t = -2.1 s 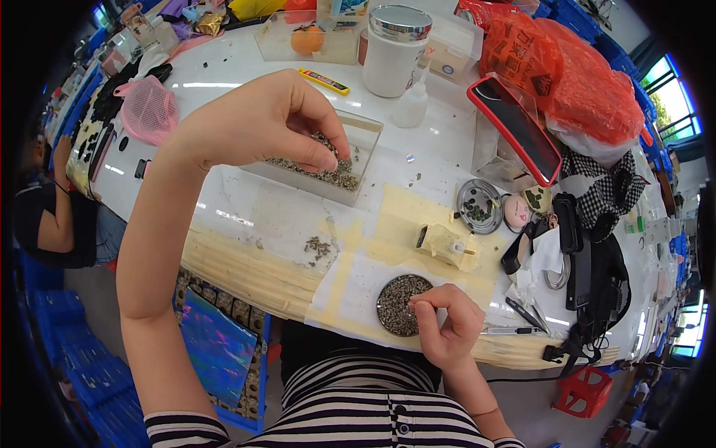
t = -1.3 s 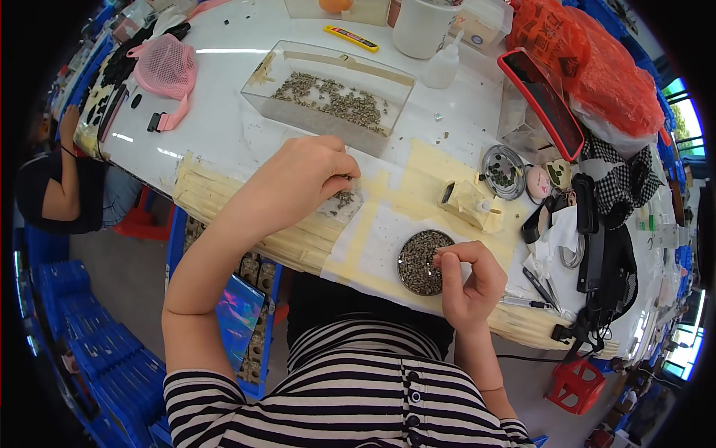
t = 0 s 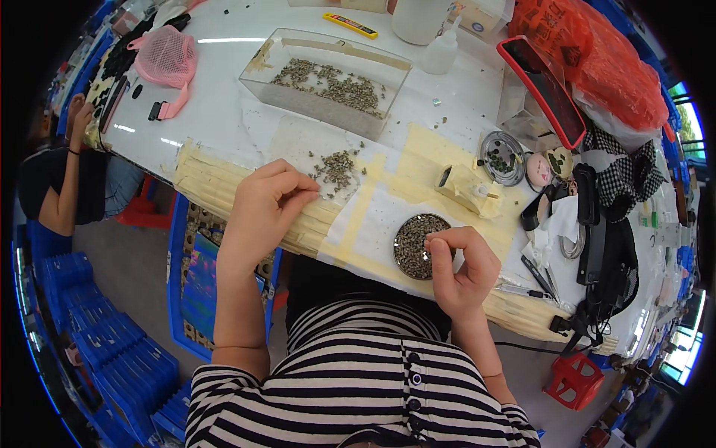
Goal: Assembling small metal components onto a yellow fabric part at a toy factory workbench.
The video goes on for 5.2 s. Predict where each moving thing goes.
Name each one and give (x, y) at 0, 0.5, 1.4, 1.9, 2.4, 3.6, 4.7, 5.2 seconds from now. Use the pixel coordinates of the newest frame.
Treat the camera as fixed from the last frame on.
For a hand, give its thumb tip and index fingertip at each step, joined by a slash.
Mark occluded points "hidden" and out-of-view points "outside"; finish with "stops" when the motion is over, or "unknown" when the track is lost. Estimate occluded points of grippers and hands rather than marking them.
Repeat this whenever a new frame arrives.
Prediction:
small metal component: (319, 193) (409, 217) (439, 234) (438, 233) (439, 231) (453, 202) (454, 208) (454, 211)
thin wooden applicator stick: (492, 196) (492, 196) (492, 196) (492, 196) (492, 196) (511, 207) (498, 206) (491, 191)
left hand: (308, 196)/(310, 187) (392, 218)/(392, 204) (428, 241)/(435, 226) (427, 237)/(433, 225) (429, 238)/(433, 225) (442, 207)/(448, 194) (444, 211)/(453, 200) (443, 217)/(457, 203)
right hand: (430, 238)/(434, 241) (429, 233)/(429, 229) (441, 237)/(442, 236) (445, 237)/(440, 228) (445, 246)/(448, 229) (506, 207)/(515, 202) (502, 204)/(504, 205) (493, 207)/(506, 196)

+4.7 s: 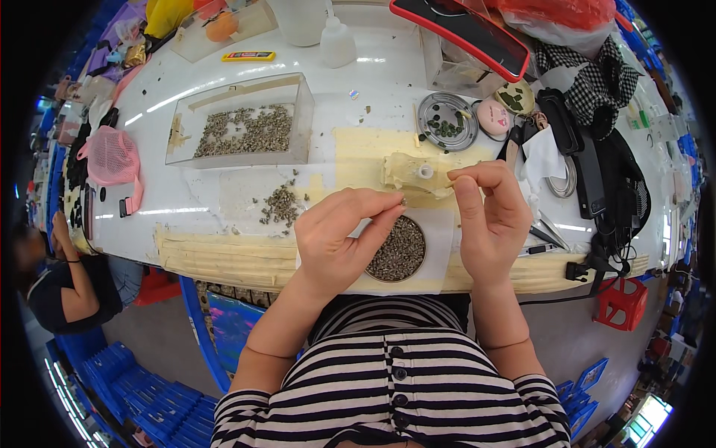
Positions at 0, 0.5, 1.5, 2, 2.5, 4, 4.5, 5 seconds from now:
small metal component: (403, 202) (401, 207) (412, 235) (407, 215) (408, 220) (410, 228) stops
thin wooden applicator stick: (450, 183) (438, 168) stops
left hand: (396, 208)/(397, 195) (394, 215)/(398, 200) (400, 238)/(408, 225) (398, 221)/(404, 210) (398, 224)/(403, 212) unknown
right hand: (454, 178)/(457, 178) (446, 184)/(454, 169) (413, 227)/(412, 232) (411, 216)/(420, 216) (410, 224)/(418, 221) (410, 229)/(414, 224) (409, 232)/(413, 230) (408, 226)/(412, 227)

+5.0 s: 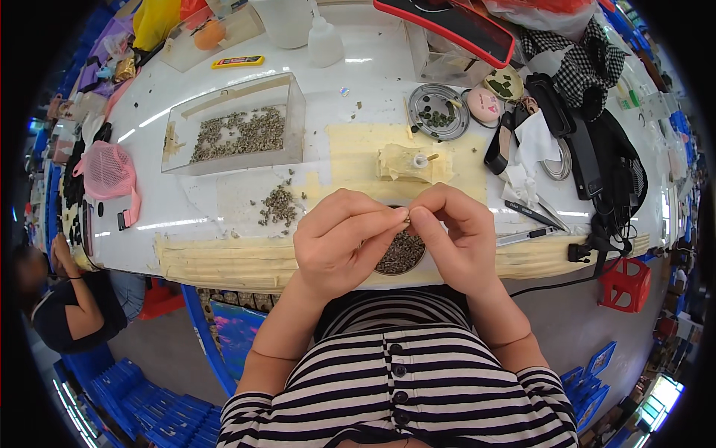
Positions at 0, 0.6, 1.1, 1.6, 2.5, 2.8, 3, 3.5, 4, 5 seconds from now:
small metal component: (407, 220) (410, 213) (404, 196) (407, 203) (415, 209) (416, 213) (408, 208) (414, 211) (397, 203) (403, 208)
left hand: (396, 223)/(401, 210) (399, 219)/(403, 209) (389, 201)/(394, 192) (397, 208)/(402, 200) (402, 216)/(412, 205) (402, 216)/(410, 206) (399, 212)/(401, 203) (399, 219)/(408, 205) (392, 206)/(392, 198) (391, 212)/(397, 200)
right hand: (406, 216)/(410, 217) (414, 211)/(414, 213) (417, 214)/(413, 196) (413, 218)/(409, 200) (417, 213)/(414, 206) (417, 216)/(417, 206) (409, 214)/(411, 200) (415, 216)/(407, 204) (402, 222)/(400, 202) (407, 222)/(406, 204)

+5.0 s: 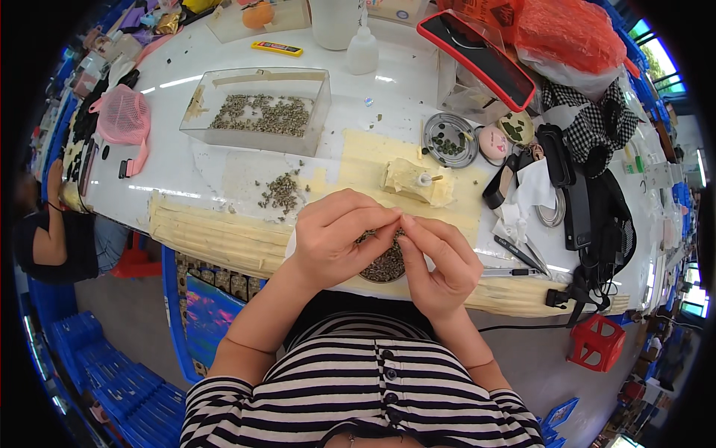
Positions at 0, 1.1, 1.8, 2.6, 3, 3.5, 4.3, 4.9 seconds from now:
small metal component: (401, 220) (414, 235) (411, 227) (418, 232) (415, 228) (413, 228) (412, 225) (410, 232)
left hand: (388, 222)/(397, 210) (398, 234)/(406, 225) (396, 228)/(406, 217) (401, 235)/(412, 225) (400, 231)/(410, 220) (397, 231)/(407, 221) (394, 227)/(407, 217) (397, 233)/(411, 223)
right hand: (401, 234)/(404, 216) (413, 235)/(410, 230) (410, 237)/(414, 220) (418, 229)/(411, 229) (417, 230)/(413, 228) (419, 227)/(414, 225) (415, 230)/(406, 219) (408, 235)/(406, 229)

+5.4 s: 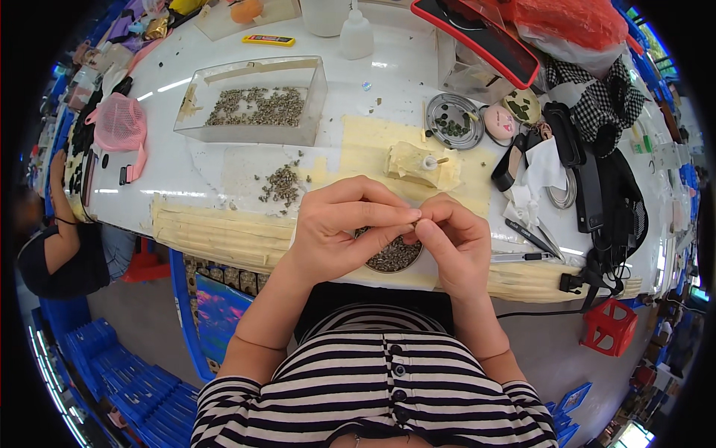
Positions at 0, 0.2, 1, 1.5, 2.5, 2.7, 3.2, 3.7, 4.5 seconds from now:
small metal component: (416, 223) (416, 222) (416, 224) (413, 211) (415, 217) (416, 218) (408, 214) (405, 215) (394, 201)
thin wooden applicator stick: (442, 160) (442, 160) (442, 160) (442, 160) (442, 160) (442, 160) (442, 160) (442, 160) (457, 176)
left hand: (403, 229)/(416, 215) (403, 227)/(418, 211) (401, 229)/(414, 217) (399, 215)/(406, 201) (403, 220)/(413, 207) (404, 222)/(412, 208) (397, 218)/(405, 207) (393, 219)/(397, 208) (384, 205)/(385, 196)
right hand: (413, 229)/(411, 223) (414, 227)/(411, 220) (414, 228)/(422, 222) (415, 220)/(418, 202) (418, 224)/(412, 220) (420, 222)/(418, 221) (414, 215)/(418, 216) (421, 208)/(427, 207) (453, 179)/(457, 176)

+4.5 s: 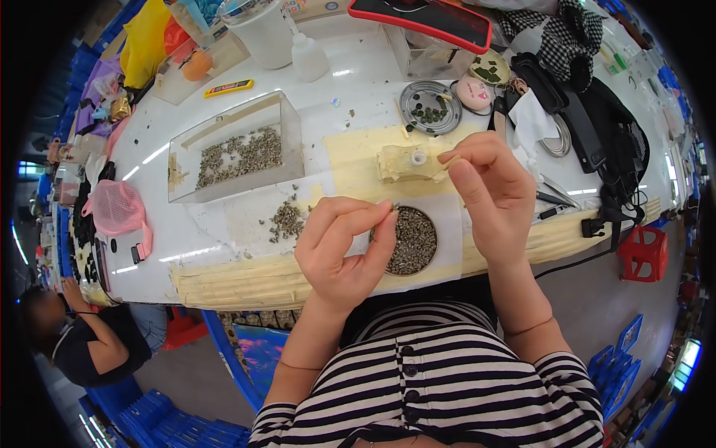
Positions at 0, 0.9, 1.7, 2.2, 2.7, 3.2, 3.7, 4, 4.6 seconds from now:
small metal component: (395, 206) (397, 208) (387, 211) (400, 219) (412, 231) (411, 233) (408, 221) (407, 227) (407, 233)
left hand: (387, 213)/(384, 204) (390, 215)/(387, 204) (383, 217)/(380, 205) (390, 225)/(395, 213) (403, 233)/(408, 227) (401, 235)/(405, 231) (396, 227)/(402, 223) (398, 233)/(403, 227) (399, 237)/(401, 232)
right hand: (444, 167)/(447, 163) (440, 167)/(435, 164) (418, 202)/(420, 181) (404, 228)/(403, 220) (416, 225)/(412, 230) (412, 228)/(413, 229) (412, 224)/(416, 221) (413, 226)/(410, 225) (415, 233)/(413, 231)

